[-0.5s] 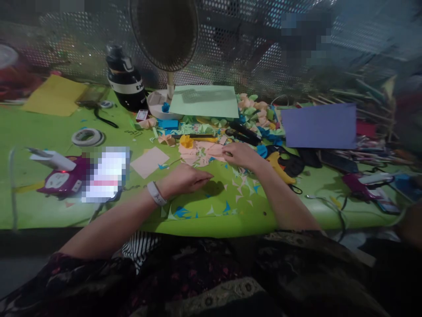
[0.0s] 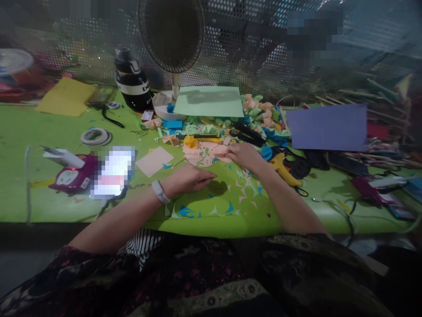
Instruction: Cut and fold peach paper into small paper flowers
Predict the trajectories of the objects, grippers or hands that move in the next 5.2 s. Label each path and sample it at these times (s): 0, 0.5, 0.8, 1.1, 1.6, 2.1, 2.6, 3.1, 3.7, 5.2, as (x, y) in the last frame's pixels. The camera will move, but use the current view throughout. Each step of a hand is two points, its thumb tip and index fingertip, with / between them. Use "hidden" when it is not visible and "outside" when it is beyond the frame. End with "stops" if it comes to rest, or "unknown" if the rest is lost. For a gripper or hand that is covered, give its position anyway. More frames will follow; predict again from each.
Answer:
peach paper piece: (220, 151) (221, 152) (207, 153) (205, 153) (205, 154) (205, 154) (206, 155) (207, 152) (209, 153) (205, 147)
left hand: (211, 180)/(215, 179) (212, 163)/(213, 164) (203, 146)/(210, 155) (203, 148)/(211, 152) (211, 157)/(214, 157) (210, 158)/(213, 159) (211, 157)/(213, 158) (209, 154)/(209, 159) (210, 154)/(210, 160) (204, 147)/(201, 153)
right hand: (226, 154)/(228, 157) (232, 145)/(229, 148) (216, 158)/(210, 160) (212, 153)/(215, 157) (211, 155)/(216, 153) (209, 156)/(217, 154) (212, 153)/(219, 145) (212, 149)/(222, 157) (208, 156)/(213, 160) (206, 158)/(207, 163)

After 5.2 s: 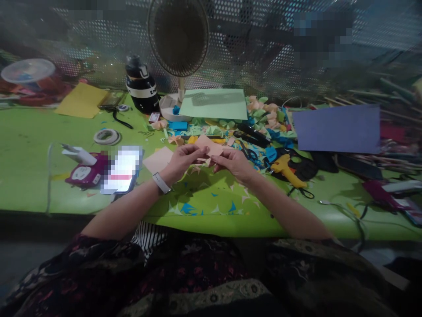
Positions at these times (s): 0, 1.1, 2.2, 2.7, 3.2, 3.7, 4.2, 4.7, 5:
peach paper piece: (208, 147) (210, 151) (211, 154) (213, 156) (211, 156) (212, 156) (211, 157) (213, 157) (216, 164)
left hand: (207, 147)/(204, 152) (213, 154)/(212, 156) (213, 155)/(215, 159) (213, 154)/(211, 162) (216, 161)/(211, 164) (216, 162)/(211, 164) (217, 161)/(208, 165) (214, 155)/(207, 161) (221, 162)/(211, 168)
right hand: (209, 157)/(210, 162) (215, 155)/(215, 157) (212, 154)/(217, 158) (214, 152)/(219, 157) (213, 152)/(219, 158) (213, 153)/(219, 158) (213, 156)/(217, 162) (213, 159)/(220, 164) (213, 159)/(221, 167)

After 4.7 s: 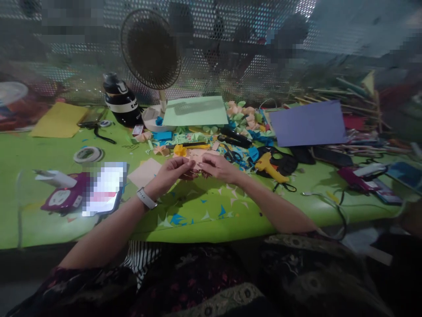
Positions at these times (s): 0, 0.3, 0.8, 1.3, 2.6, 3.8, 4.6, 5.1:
peach paper piece: (196, 165) (200, 171) (200, 170) (201, 170) (192, 158) (193, 160) (194, 163) (187, 158)
black-handled scissors: (229, 154) (229, 154) (229, 155) (229, 154) (214, 143) (194, 156) (196, 158) (202, 157)
left hand: (196, 162)/(192, 168) (203, 169)/(196, 175) (202, 169)/(196, 174) (201, 170)/(198, 174) (193, 158)/(192, 163) (195, 161)/(195, 163) (198, 162)/(196, 164) (191, 153)/(187, 160)
right hand: (197, 166)/(205, 171) (197, 167)/(206, 173) (236, 155)/(238, 155) (237, 155)/(238, 152) (222, 139)/(226, 136) (202, 164)/(204, 158) (208, 161)/(206, 159) (199, 164)/(205, 162)

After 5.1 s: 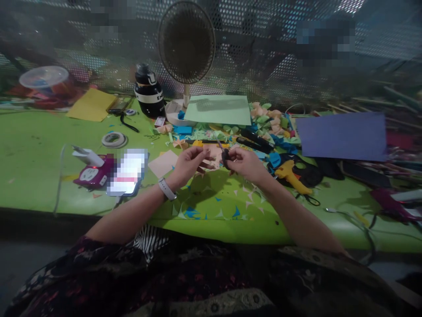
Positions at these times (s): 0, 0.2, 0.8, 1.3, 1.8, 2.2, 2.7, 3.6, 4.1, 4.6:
peach paper piece: (208, 154) (209, 150) (204, 142) (204, 142) (204, 142) (204, 142) (203, 142) (203, 142) (202, 143) (207, 146)
left hand: (214, 149)/(208, 156) (215, 150)/(208, 155) (207, 144)/(201, 148) (205, 143)/(202, 147) (206, 143)/(202, 147) (206, 144)/(201, 148) (206, 144)/(201, 148) (205, 143)/(202, 147) (203, 141)/(200, 147) (208, 144)/(204, 150)
right hand: (219, 162)/(225, 160) (217, 166)/(223, 163) (214, 167)/(224, 165) (213, 165)/(222, 167) (212, 166)/(223, 167) (214, 165)/(223, 167) (213, 167)/(222, 167) (213, 166)/(224, 168) stops

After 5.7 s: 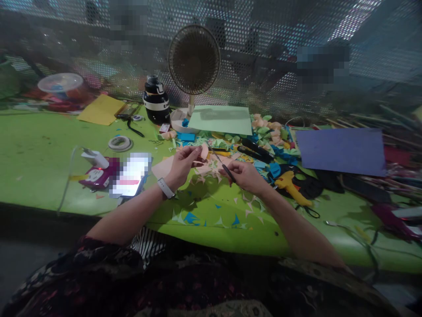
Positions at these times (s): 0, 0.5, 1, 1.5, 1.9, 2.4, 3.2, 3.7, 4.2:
peach paper piece: (204, 151) (206, 151) (208, 154) (218, 160) (218, 177) (215, 163) (213, 190) stops
black-handled scissors: (224, 166) (242, 157) (246, 157) stops
left hand: (204, 147)/(200, 152) (200, 146)/(203, 153) (204, 150)/(207, 155) (215, 160)/(216, 163) (221, 180)/(220, 171) (218, 167)/(216, 163) (202, 165)/(201, 163) (199, 164)/(202, 161) (199, 161)/(202, 163)
right hand: (217, 173)/(228, 177) (240, 162)/(247, 164) (244, 160)/(248, 161) (227, 161)/(225, 160) (222, 168)/(225, 170) (216, 172)/(218, 174) (219, 175)/(228, 180) (219, 174)/(223, 179) (219, 175)/(223, 180)

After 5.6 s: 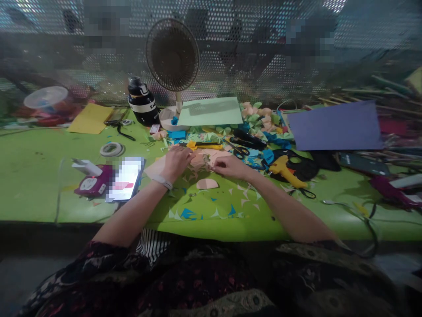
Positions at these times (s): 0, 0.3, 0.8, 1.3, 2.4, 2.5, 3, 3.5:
left hand: (194, 155)/(191, 156) (191, 157)/(191, 161) (195, 153)/(192, 156) (203, 156)/(203, 156) (205, 160)/(209, 158) (207, 161)/(209, 160) (207, 160)/(207, 161) (207, 159)/(205, 162)
right hand: (213, 168)/(216, 173) (209, 161)/(205, 154) (205, 160)/(203, 159) (208, 155)/(207, 156) (210, 158)/(212, 159) stops

